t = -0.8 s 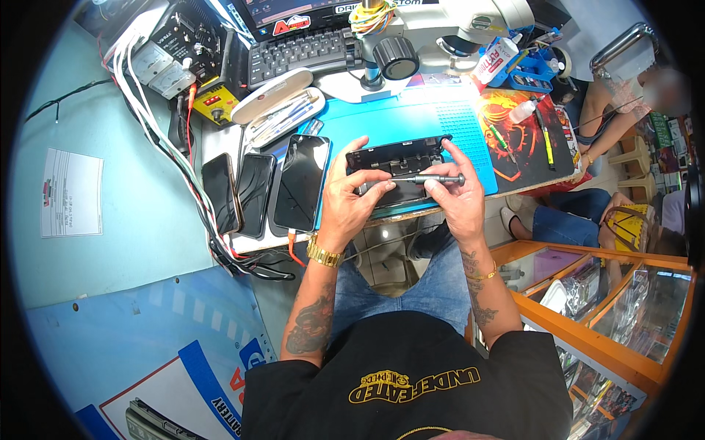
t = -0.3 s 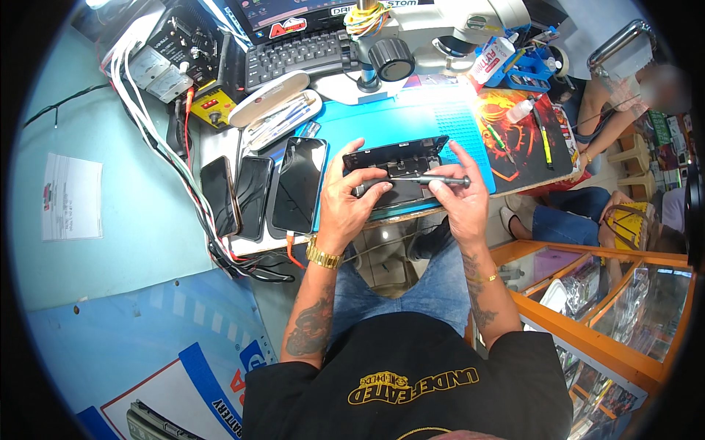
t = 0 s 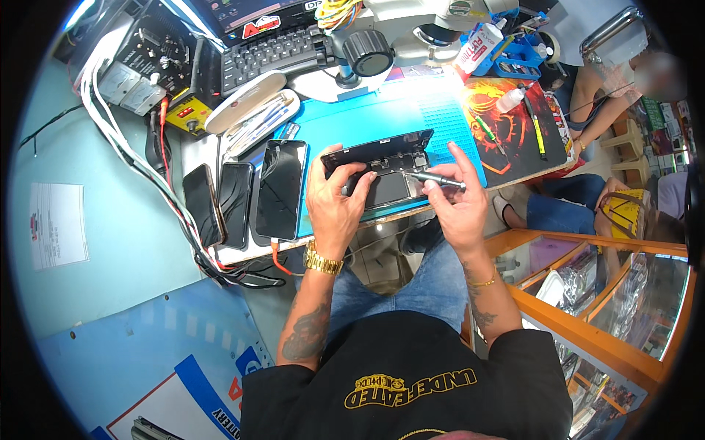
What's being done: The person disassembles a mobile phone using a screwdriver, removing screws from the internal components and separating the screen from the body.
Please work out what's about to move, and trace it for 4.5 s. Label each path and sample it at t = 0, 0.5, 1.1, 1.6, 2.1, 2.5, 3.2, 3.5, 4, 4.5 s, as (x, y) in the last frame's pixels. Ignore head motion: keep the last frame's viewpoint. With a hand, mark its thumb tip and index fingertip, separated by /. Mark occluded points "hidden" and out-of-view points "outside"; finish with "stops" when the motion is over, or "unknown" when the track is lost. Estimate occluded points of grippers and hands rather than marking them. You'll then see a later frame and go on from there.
left hand: (371, 178)/(360, 168) (374, 181)/(358, 168) (373, 181)/(357, 169) (372, 182)/(356, 170) (372, 182)/(356, 171) (373, 179)/(356, 168) (376, 165)/(360, 154) (363, 163)/(361, 153) (364, 166)/(360, 152) (360, 163)/(355, 151)
right hand: (430, 183)/(450, 143) (432, 188)/(452, 145) (438, 189)/(465, 148) (430, 193)/(450, 148) (430, 191)/(447, 148) (416, 171)/(413, 148) (407, 147)/(400, 119) (405, 150)/(401, 129) (408, 152)/(402, 131) (398, 147)/(396, 126)

